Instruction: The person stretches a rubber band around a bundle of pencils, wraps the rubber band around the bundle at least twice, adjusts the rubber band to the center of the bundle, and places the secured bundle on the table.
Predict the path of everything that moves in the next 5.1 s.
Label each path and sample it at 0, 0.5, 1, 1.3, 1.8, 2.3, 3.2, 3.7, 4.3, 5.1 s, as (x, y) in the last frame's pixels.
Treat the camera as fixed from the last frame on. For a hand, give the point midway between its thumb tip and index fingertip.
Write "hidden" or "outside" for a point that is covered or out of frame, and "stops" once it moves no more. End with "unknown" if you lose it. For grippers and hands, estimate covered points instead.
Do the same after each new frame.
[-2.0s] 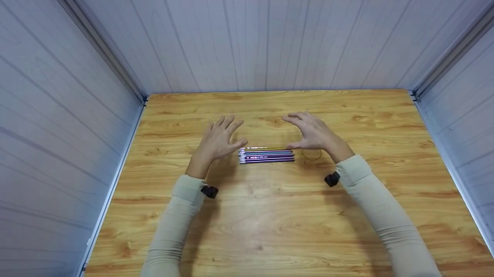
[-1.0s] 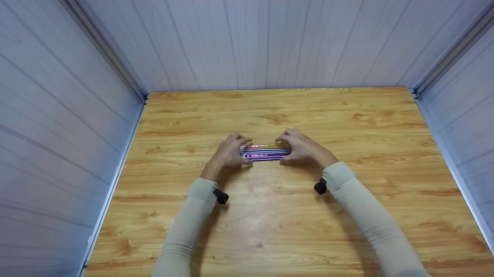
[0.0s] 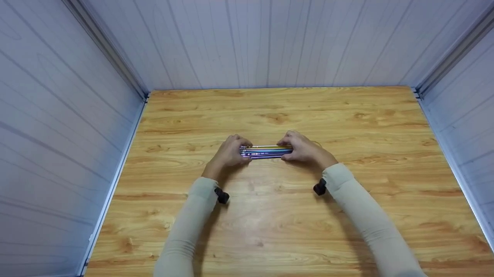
bundle of colored pencils: (267, 152) (267, 152) (266, 152) (266, 152) (266, 152) (266, 139) (266, 137) (266, 136) (264, 132) (260, 130)
left hand: (249, 152) (248, 154) (247, 155) (247, 155) (247, 155) (245, 143) (255, 144) (254, 142) (248, 139) (248, 137)
right hand: (277, 150) (278, 151) (279, 153) (280, 153) (280, 153) (281, 141) (281, 138) (277, 137) (282, 124) (288, 132)

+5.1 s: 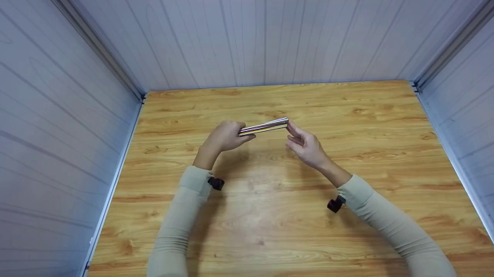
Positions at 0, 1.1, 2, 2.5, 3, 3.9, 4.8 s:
yellow rubber band: (312, 146) (312, 146) (311, 146) (311, 147) (313, 145) (315, 129) (308, 124)
right hand: (286, 129) (303, 128) (307, 137) (309, 138) (312, 133) (306, 121) (295, 125)

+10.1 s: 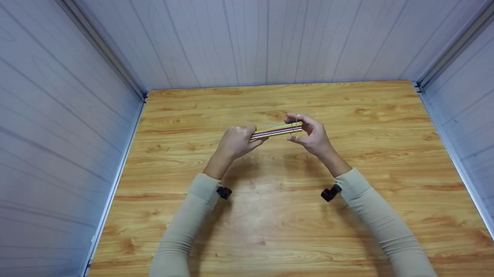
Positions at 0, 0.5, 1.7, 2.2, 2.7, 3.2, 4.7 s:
bundle of colored pencils: (270, 133) (271, 139) (262, 119) (264, 115) (263, 115) (265, 121) (269, 132)
yellow rubber band: (293, 128) (291, 132) (281, 132) (291, 119) (291, 116) (298, 123) (289, 132)
left hand: (256, 138) (256, 142) (253, 132) (257, 128) (252, 126) (248, 124) (251, 132)
right hand: (284, 124) (279, 131) (273, 142) (288, 126) (297, 120) (298, 122) (288, 129)

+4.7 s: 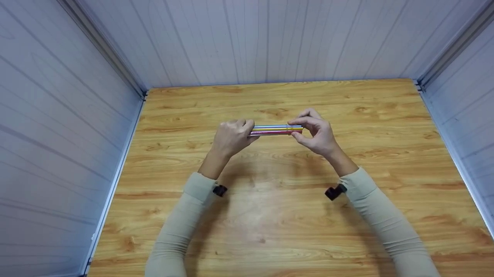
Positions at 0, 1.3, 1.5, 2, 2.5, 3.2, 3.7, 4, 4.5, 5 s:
bundle of colored pencils: (269, 130) (275, 134) (274, 134) (275, 133) (275, 134) (278, 131) (277, 134) (282, 135) stops
left hand: (251, 130) (259, 137) (259, 136) (259, 137) (259, 138) (262, 135) (263, 137) (268, 138) (266, 132) (268, 135)

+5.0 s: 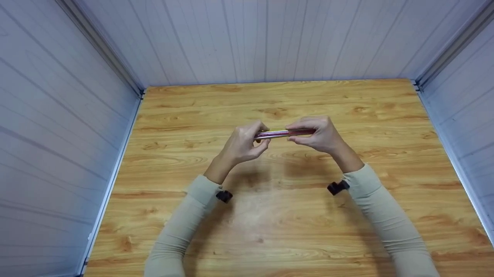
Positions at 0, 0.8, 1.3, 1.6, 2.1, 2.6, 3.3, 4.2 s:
yellow rubber band: (289, 133) (288, 133) (285, 135) (284, 132) (281, 129) (281, 130) (279, 139) (279, 137)
right hand: (285, 133) (287, 132) (282, 134) (285, 130) (294, 128) (292, 127) (289, 137) (289, 135)

